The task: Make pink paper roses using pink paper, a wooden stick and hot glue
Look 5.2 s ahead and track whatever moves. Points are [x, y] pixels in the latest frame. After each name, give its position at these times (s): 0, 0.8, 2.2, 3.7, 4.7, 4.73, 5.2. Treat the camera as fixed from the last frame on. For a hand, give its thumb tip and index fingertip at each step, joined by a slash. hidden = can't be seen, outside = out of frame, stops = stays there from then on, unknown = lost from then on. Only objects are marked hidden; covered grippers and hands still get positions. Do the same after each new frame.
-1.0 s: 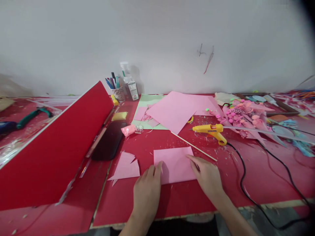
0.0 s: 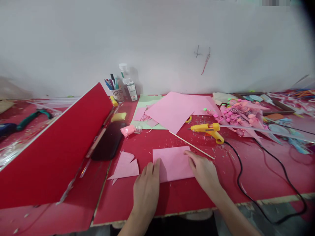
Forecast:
left hand: [150, 175]/[158, 160] [180, 175]/[180, 158] [182, 177]/[180, 159] [161, 181]/[164, 160] unknown
right hand: [191, 158]/[185, 152] [191, 158]/[185, 152] [192, 160]/[185, 152] [193, 161]/[186, 152] [200, 184]/[183, 179] [201, 184]/[184, 179] [211, 181]/[196, 175]

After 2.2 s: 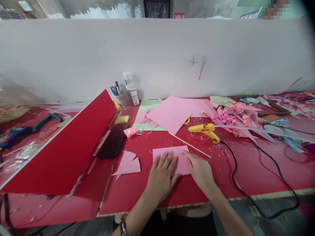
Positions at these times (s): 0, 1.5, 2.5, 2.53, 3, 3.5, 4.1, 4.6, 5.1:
pink paper sheet: [173, 160] [171, 162] [173, 161] [173, 161] [174, 162] [172, 155] [180, 178] [173, 180] [179, 186]
left hand: [180, 174]/[179, 158] [160, 177]/[163, 159] unknown
right hand: [190, 158]/[183, 152] [190, 160]/[184, 152] [196, 181]/[181, 176] [198, 181]/[182, 176] [207, 178]/[194, 173] [184, 164]/[179, 163] [192, 161]/[191, 165] [188, 164]/[184, 164] [195, 163]/[192, 167]

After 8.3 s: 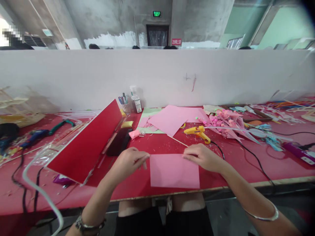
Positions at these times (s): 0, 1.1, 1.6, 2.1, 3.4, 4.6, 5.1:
pink paper sheet: [174, 171] [164, 179] [165, 177] [166, 180] [168, 178] [171, 169] [171, 170]
left hand: [147, 155]/[145, 165] [170, 180]/[165, 178] [170, 177]/[161, 178] [171, 177]/[161, 178] [167, 176]/[166, 175] [154, 164]/[159, 158] [160, 159]/[162, 150]
right hand: [184, 155]/[193, 162] [160, 194]/[162, 173] [166, 187]/[160, 173] [166, 182]/[162, 176] [165, 181]/[166, 175] [186, 152]/[185, 147] [186, 161]/[183, 158]

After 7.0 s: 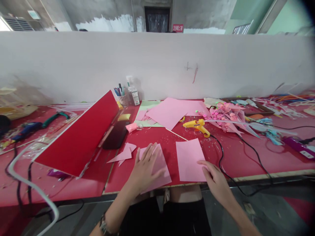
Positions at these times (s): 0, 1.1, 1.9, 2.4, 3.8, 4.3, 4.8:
pink paper sheet: [190, 161] [182, 163] [189, 161] [187, 159] [175, 164] [172, 160] [172, 158]
pink paper half-sheet: [156, 168] [158, 114] [157, 119] stops
left hand: [162, 169]/[161, 148] [157, 118]/[163, 107] [168, 164]/[171, 150] [165, 171]/[166, 158] [165, 172]/[170, 153] [166, 172]/[168, 151] [168, 173]/[169, 150]
right hand: [204, 167]/[198, 162] [197, 175]/[186, 170] [205, 171]/[194, 166] [203, 167]/[191, 162] [189, 171]/[182, 174] [176, 164]/[180, 166] [169, 157]/[172, 157]

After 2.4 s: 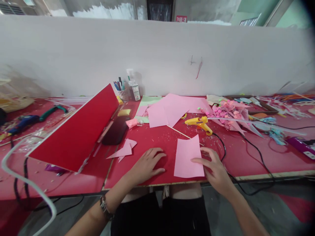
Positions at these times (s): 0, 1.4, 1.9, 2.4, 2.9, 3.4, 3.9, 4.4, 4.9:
pink paper sheet: [188, 157] [175, 162] [173, 158] stops
left hand: [165, 168]/[166, 155] [166, 170]/[170, 151] [166, 169]/[169, 148] [169, 171]/[169, 148] [169, 171]/[169, 148] [168, 175]/[169, 155] [165, 176]/[170, 160] [165, 176]/[170, 159] [163, 178]/[170, 158]
right hand: [204, 165]/[192, 160] [189, 169]/[182, 171] [177, 161]/[180, 164] [170, 155]/[173, 155] [171, 151]/[174, 154] stops

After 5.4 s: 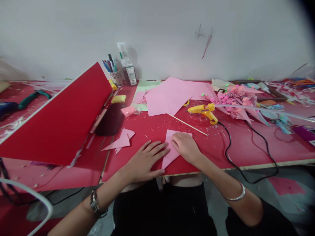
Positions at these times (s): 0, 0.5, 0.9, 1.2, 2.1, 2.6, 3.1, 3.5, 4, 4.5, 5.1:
left hand: [165, 173]/[171, 150] [166, 167]/[171, 149] [166, 167]/[171, 149] [164, 165]/[171, 150] [166, 166]/[168, 149] [165, 167]/[172, 152] [163, 169]/[171, 150] unknown
right hand: [172, 141]/[173, 143] [172, 140]/[174, 143] [173, 141]/[174, 143] [173, 141]/[174, 143] [173, 140]/[175, 143] [173, 140]/[175, 143] [172, 141]/[173, 142] [175, 166]/[167, 160] [184, 164]/[176, 158] [199, 150]/[193, 143] [178, 175]/[175, 159]

